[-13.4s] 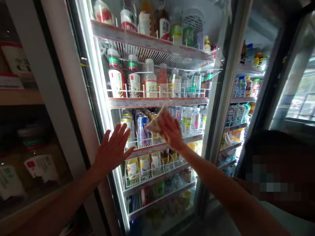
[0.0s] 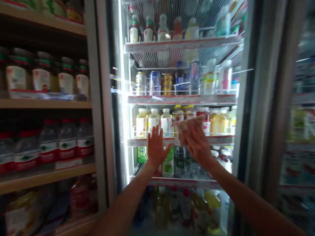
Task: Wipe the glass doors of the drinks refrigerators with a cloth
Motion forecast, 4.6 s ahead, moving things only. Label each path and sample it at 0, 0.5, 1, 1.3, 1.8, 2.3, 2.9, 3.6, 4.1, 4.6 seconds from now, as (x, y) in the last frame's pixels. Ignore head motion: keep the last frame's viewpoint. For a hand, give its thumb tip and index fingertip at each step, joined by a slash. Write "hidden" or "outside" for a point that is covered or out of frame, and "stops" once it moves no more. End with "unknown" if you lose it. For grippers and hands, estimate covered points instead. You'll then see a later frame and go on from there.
beige patterned cleaning cloth: (190, 128) (236, 114) (187, 124) (188, 126) (175, 130) (141, 116) (187, 121) (175, 133) (130, 136) (172, 151)
left hand: (172, 143)/(164, 129) (169, 140)/(167, 127) (184, 131)/(186, 119) (184, 134)/(188, 122) (170, 136)/(174, 125) (162, 127)/(159, 115) (180, 126)/(183, 115) (168, 138)/(174, 128) (151, 146)/(146, 137) (164, 154)/(169, 145)
right hand: (196, 137)/(190, 130) (211, 129)/(214, 117) (217, 133)/(218, 120) (204, 137)/(211, 125) (204, 138)/(211, 126) (205, 138)/(211, 126) (205, 138)/(211, 126) (190, 138)/(190, 125) (191, 141)/(190, 129) (193, 144)/(191, 132)

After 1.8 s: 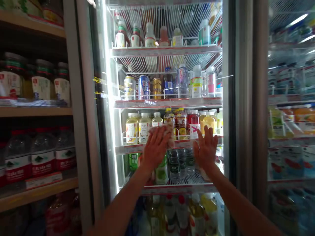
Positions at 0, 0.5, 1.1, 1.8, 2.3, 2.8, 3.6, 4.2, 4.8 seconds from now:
beige patterned cleaning cloth: (163, 135) (126, 122) (175, 125) (164, 138) (114, 144) (161, 157) (145, 155) (158, 149) (171, 153)
left hand: (159, 142)/(162, 130) (150, 133)/(146, 120) (168, 130)/(171, 119) (157, 144)/(162, 133) (139, 153)/(132, 144) (153, 161)/(157, 151) (150, 164)/(153, 153) (161, 164)/(159, 150) (149, 169)/(139, 156)
right hand: (193, 141)/(198, 129) (194, 141)/(198, 129) (194, 141)/(199, 129) (180, 142)/(178, 129) (181, 145)/(178, 133) (183, 148)/(180, 136) (185, 154)/(182, 142) (166, 162)/(163, 151) unknown

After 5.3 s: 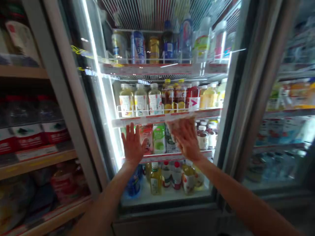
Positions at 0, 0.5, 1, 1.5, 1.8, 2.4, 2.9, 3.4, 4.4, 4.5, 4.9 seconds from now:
beige patterned cleaning cloth: (181, 126) (202, 136) (211, 136) (186, 122) (176, 119) (145, 153) (122, 129) (103, 157) (165, 114) (159, 136) (176, 144)
left hand: (147, 138)/(139, 126) (149, 142)/(144, 131) (159, 159)/(160, 148) (150, 157)/(148, 146) (138, 161)/(135, 148) (123, 167)/(117, 155) (112, 172)/(106, 159) (108, 177)/(99, 165) (130, 159)/(125, 145) (132, 159)/(126, 145) (153, 158)/(149, 145)
right hand: (188, 133)/(186, 122) (201, 139)/(197, 131) (205, 150)/(203, 141) (180, 144)/(175, 134) (170, 142)/(165, 133) (144, 156)/(136, 152) (122, 150)/(109, 143) (111, 163)/(99, 158) (158, 139)/(151, 131) (162, 146)/(153, 140) (182, 147)/(173, 142)

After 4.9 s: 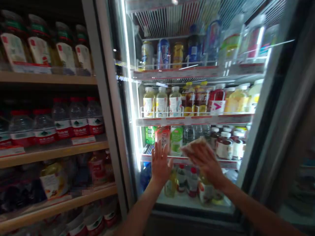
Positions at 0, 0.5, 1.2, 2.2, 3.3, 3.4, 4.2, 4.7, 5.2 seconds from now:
beige patterned cleaning cloth: (195, 147) (242, 138) (202, 154) (202, 158) (237, 133) (259, 126) (235, 109) (238, 99) (256, 87)
left hand: (170, 158)/(168, 145) (182, 156)/(183, 144) (183, 157)/(182, 145) (183, 164)/(181, 153) (184, 149)/(183, 137) (184, 149)/(183, 137) (185, 130)/(180, 115) (181, 125)/(178, 111) (181, 126)/(178, 112)
right hand: (201, 152)/(192, 145) (236, 148)/(234, 137) (211, 161)/(207, 151) (210, 164)/(207, 154) (227, 143)/(229, 131) (234, 141)/(242, 128) (234, 120)/(245, 105) (230, 112)/(239, 96) (229, 105)/(244, 87)

